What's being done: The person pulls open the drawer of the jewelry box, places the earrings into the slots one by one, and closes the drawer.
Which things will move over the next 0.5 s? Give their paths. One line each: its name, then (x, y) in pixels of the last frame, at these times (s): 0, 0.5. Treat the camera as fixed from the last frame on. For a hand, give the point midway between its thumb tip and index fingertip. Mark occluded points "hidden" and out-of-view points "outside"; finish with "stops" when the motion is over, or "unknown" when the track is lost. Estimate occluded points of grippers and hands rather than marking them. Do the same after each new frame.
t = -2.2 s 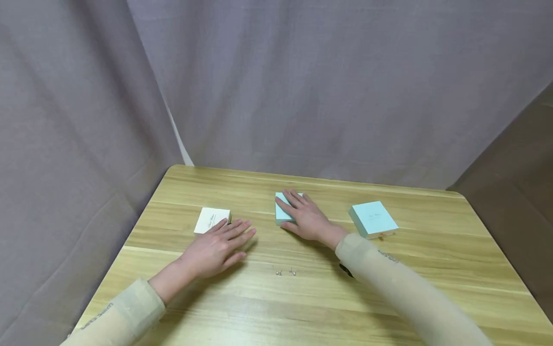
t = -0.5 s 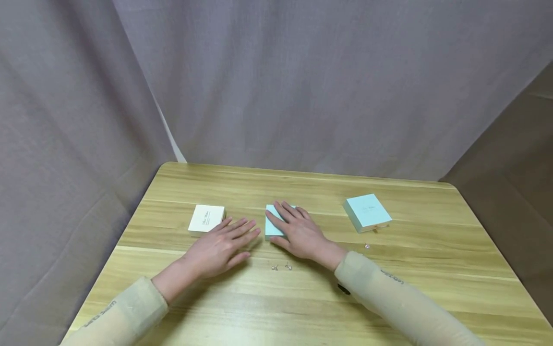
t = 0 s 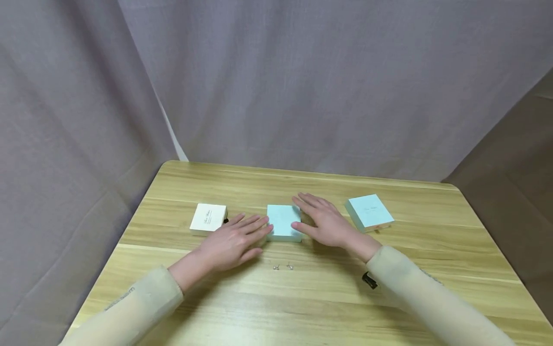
left hand: (277, 238) (298, 232)
right hand: (301, 211) (318, 210)

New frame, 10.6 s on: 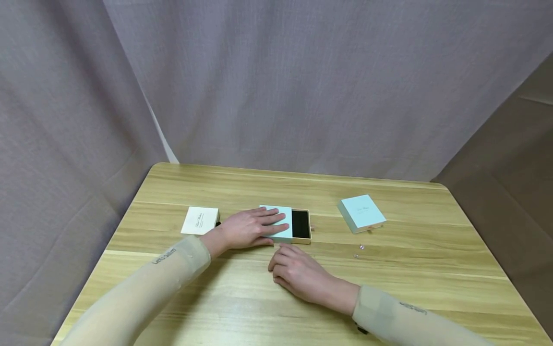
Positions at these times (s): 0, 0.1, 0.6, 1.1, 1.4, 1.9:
small silver earring: hidden hidden (288, 255) (301, 228) (301, 220) (299, 219)
right hand: (285, 278) (286, 277) (298, 257) (312, 228) (311, 220) (309, 218)

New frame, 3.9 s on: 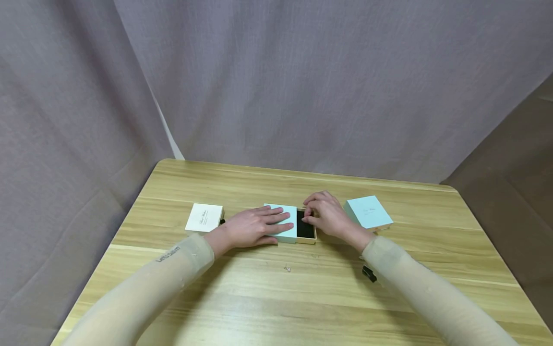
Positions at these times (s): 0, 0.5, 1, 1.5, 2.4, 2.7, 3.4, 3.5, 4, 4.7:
small silver earring: (288, 269) (288, 269) (288, 269) (288, 269) hidden hidden hidden hidden (285, 266) (298, 241)
right hand: (314, 219) (318, 225) (317, 241) (307, 257) (296, 270) (296, 271) (294, 269) (294, 268) (295, 264) (308, 241)

